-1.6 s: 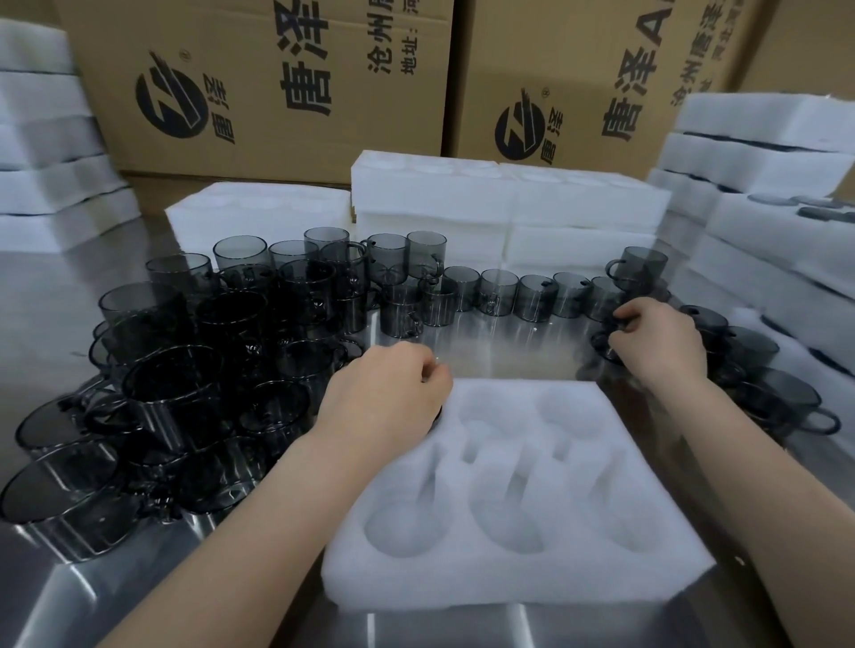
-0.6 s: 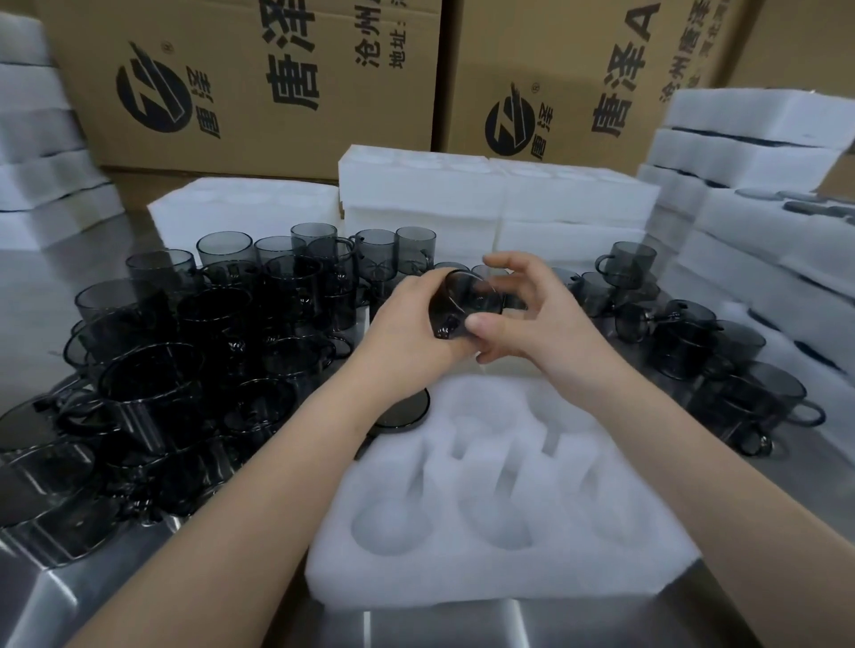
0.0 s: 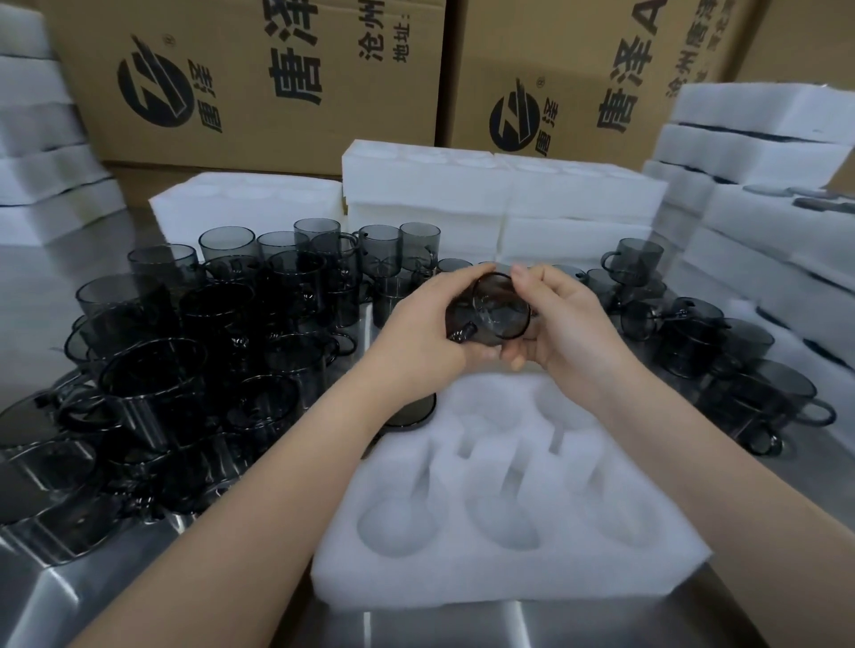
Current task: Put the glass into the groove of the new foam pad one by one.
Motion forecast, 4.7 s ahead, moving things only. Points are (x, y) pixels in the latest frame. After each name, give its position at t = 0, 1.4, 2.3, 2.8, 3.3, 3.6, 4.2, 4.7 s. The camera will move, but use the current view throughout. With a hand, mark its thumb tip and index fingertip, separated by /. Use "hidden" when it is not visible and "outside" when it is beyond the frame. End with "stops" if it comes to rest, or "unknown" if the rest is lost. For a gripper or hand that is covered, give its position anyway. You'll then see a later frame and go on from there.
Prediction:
smoky glass mug: (489, 310) (479, 311) (487, 316) (462, 280) (458, 281) (468, 273) (493, 271) (505, 290)
left hand: (493, 352)/(493, 263) (497, 354)/(490, 286) (520, 358)/(501, 299) (489, 309)/(475, 250) (443, 247)/(468, 281) (467, 270)/(468, 268) (477, 266)/(499, 260) (522, 335)/(506, 265)
right hand: (510, 268)/(508, 291) (468, 316)/(491, 283) (490, 273)/(505, 293) (500, 278)/(496, 314) (485, 293)/(475, 287) (500, 258)/(502, 297) (500, 264)/(472, 254) (540, 249)/(504, 248)

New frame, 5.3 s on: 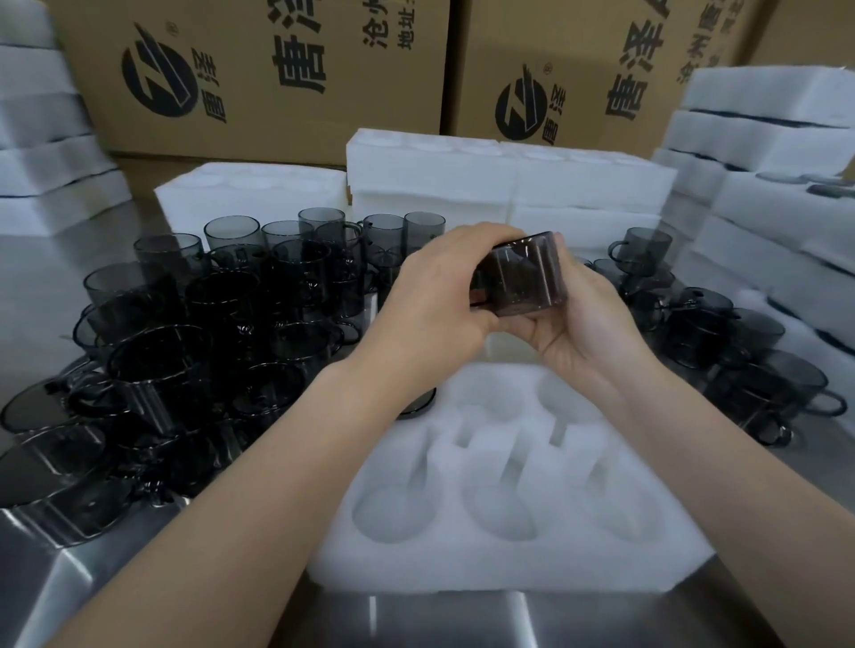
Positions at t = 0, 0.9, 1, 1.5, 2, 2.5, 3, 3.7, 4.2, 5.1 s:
smoky glass mug: (522, 275) (525, 279) (524, 273) (478, 287) (467, 282) (478, 282) (490, 267) (488, 383) (484, 389) (488, 393)
left hand: (493, 320)/(521, 238) (547, 331)/(538, 241) (539, 314)/(531, 220) (495, 261)/(471, 258) (461, 232)/(493, 275) (469, 237)/(477, 281) (469, 224)/(464, 262) (437, 296)/(447, 305) (437, 298)/(449, 308) (443, 303)/(450, 313)
right hand: (546, 234)/(497, 250) (541, 244)/(528, 245) (545, 244)/(526, 241) (501, 273)/(503, 276) (512, 268)/(515, 269) (468, 310)/(504, 264) (490, 276)/(506, 238) (473, 410)/(411, 359) (470, 415)/(416, 356) (631, 290)/(650, 275)

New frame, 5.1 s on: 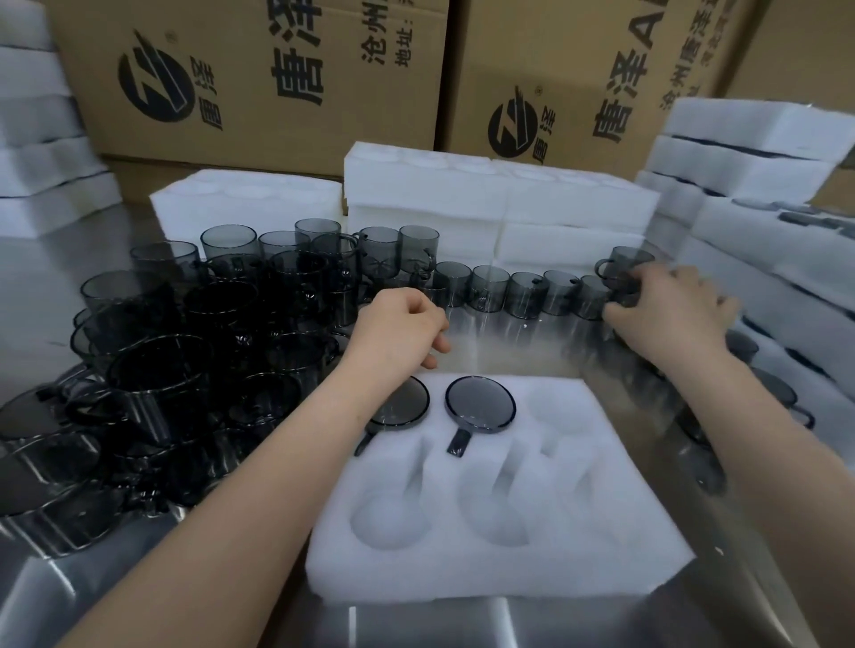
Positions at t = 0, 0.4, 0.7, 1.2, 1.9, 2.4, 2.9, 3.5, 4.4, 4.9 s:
smoky glass mug: (648, 329) (648, 328) (641, 327) (543, 290) (461, 314) (480, 315) (474, 317) (452, 287) (472, 295) (472, 294)
left hand: (437, 316)/(444, 326) (438, 316)/(447, 328) (437, 316)/(447, 329) (462, 291)/(462, 308) (478, 359)/(479, 292) (491, 362)/(498, 276) (490, 368)/(497, 293) (463, 329)/(459, 257) (472, 273)/(474, 304) (472, 281)/(450, 259)
right hand: (616, 308)/(634, 293) (651, 331)/(651, 334) (647, 325)/(652, 321) (519, 316)/(540, 244) (478, 324)/(472, 273) (503, 275)/(495, 277) (459, 316)/(493, 294) (481, 292)/(475, 323) (513, 263)/(497, 298) (507, 287)/(506, 272)

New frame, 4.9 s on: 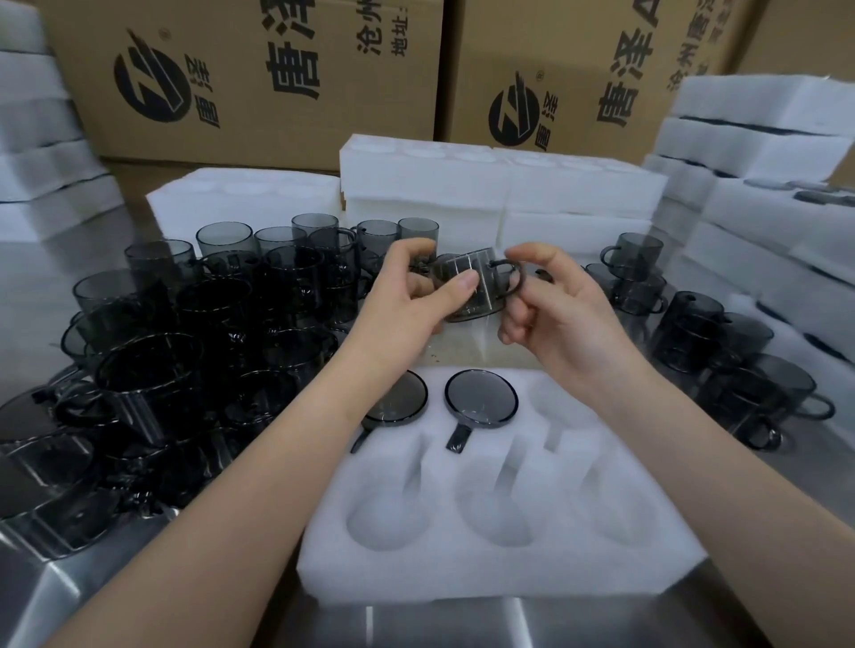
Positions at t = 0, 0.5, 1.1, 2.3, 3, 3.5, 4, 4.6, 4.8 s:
smoky glass mug: (470, 285) (483, 314) (480, 293) (502, 303) (498, 301) (508, 308) (506, 325) (482, 294) (471, 291)
left hand: (470, 271)/(448, 249) (517, 297)/(498, 294) (519, 331)/(473, 249) (505, 347)/(515, 257) (517, 342)/(505, 244) (486, 346)/(544, 253) (514, 369)/(512, 245) (520, 339)/(485, 261) (514, 338)/(467, 267)
right hand: (506, 276)/(505, 260) (512, 277)/(513, 294) (495, 292)/(476, 271) (515, 252)/(470, 274) (512, 269)/(476, 265) (517, 250)/(461, 264) (511, 270)/(506, 270) (508, 274)/(483, 241) (492, 292)/(473, 268)

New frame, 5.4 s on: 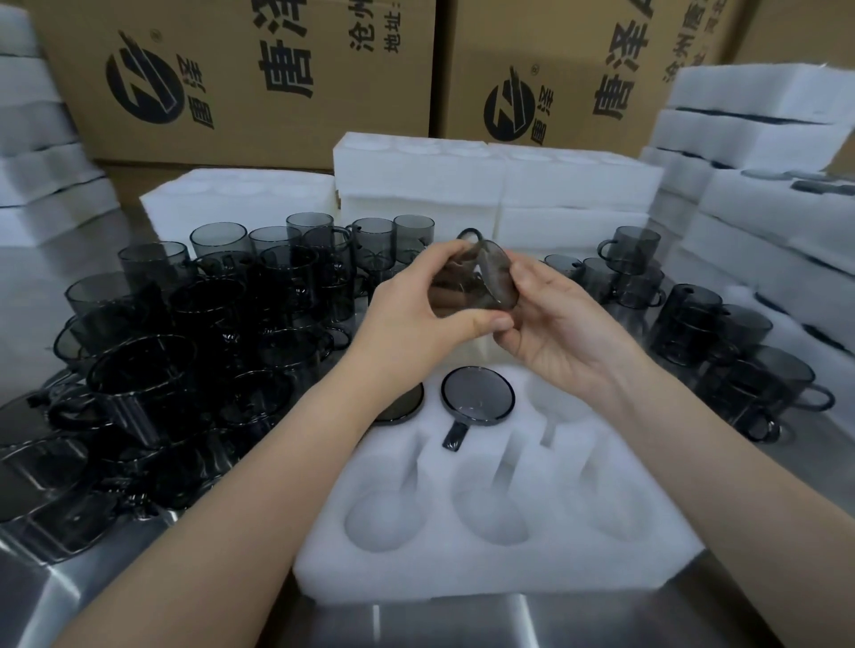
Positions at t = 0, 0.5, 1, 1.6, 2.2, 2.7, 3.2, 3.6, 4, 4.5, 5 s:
white foam pad with six grooves: (490, 480) (490, 480) (490, 480) (494, 476) (478, 437) (480, 438) (479, 439) (480, 441) (479, 440) (476, 434) (476, 434)
smoky glass mug: (474, 281) (481, 306) (504, 322) (554, 338) (545, 349) (545, 357) (533, 369) stops
smoky glass mug: (413, 236) (413, 236) (413, 236) (413, 236) (413, 236) (413, 236) (413, 236) (412, 237) (429, 238) (445, 278) (452, 299)
left hand: (506, 322)/(481, 253) (513, 350)/(492, 261) (504, 347)/(513, 273) (515, 457)/(501, 375) (503, 426)/(481, 351) (501, 424)/(487, 344) (501, 425)/(481, 358) (500, 422)/(487, 337) (502, 419)/(484, 341) (488, 323)/(429, 255) (478, 332)/(466, 261)
right hand: (507, 268)/(475, 256) (503, 260)/(506, 291) (495, 271)/(461, 283) (580, 335)/(520, 290) (540, 368)/(508, 320) (536, 393)/(511, 340) (503, 311)/(491, 301) (416, 231)/(423, 204) (441, 232)/(444, 240) (449, 293)/(470, 261) (435, 271)/(472, 277)

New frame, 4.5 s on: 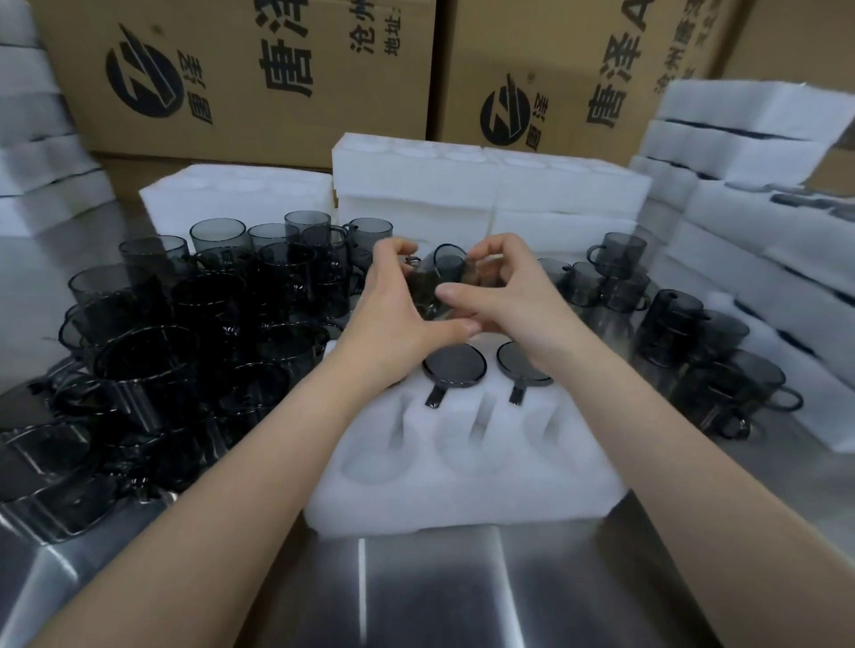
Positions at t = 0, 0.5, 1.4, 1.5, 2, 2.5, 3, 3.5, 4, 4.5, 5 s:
smoky glass mug: (438, 278) (445, 298) (447, 301) (450, 300) (441, 282) (452, 295) (439, 295) (423, 266) (417, 268) (431, 282) (445, 284)
left hand: (479, 322)/(423, 255) (469, 330)/(459, 262) (466, 338)/(462, 263) (472, 336)/(462, 265) (458, 316)/(422, 236) (468, 332)/(460, 266) (461, 328)/(449, 270) (455, 297)/(416, 249) (433, 275)/(422, 247) (446, 277)/(438, 268) (438, 277)/(425, 248)
right hand: (442, 293)/(463, 262) (429, 271)/(465, 277) (436, 265)/(473, 279) (462, 248)/(480, 280) (461, 254)/(454, 249) (475, 250)/(466, 267) (456, 277)/(457, 268) (455, 262)/(456, 283) (464, 267)/(446, 293) (476, 259)/(480, 303) (468, 263)/(458, 247)

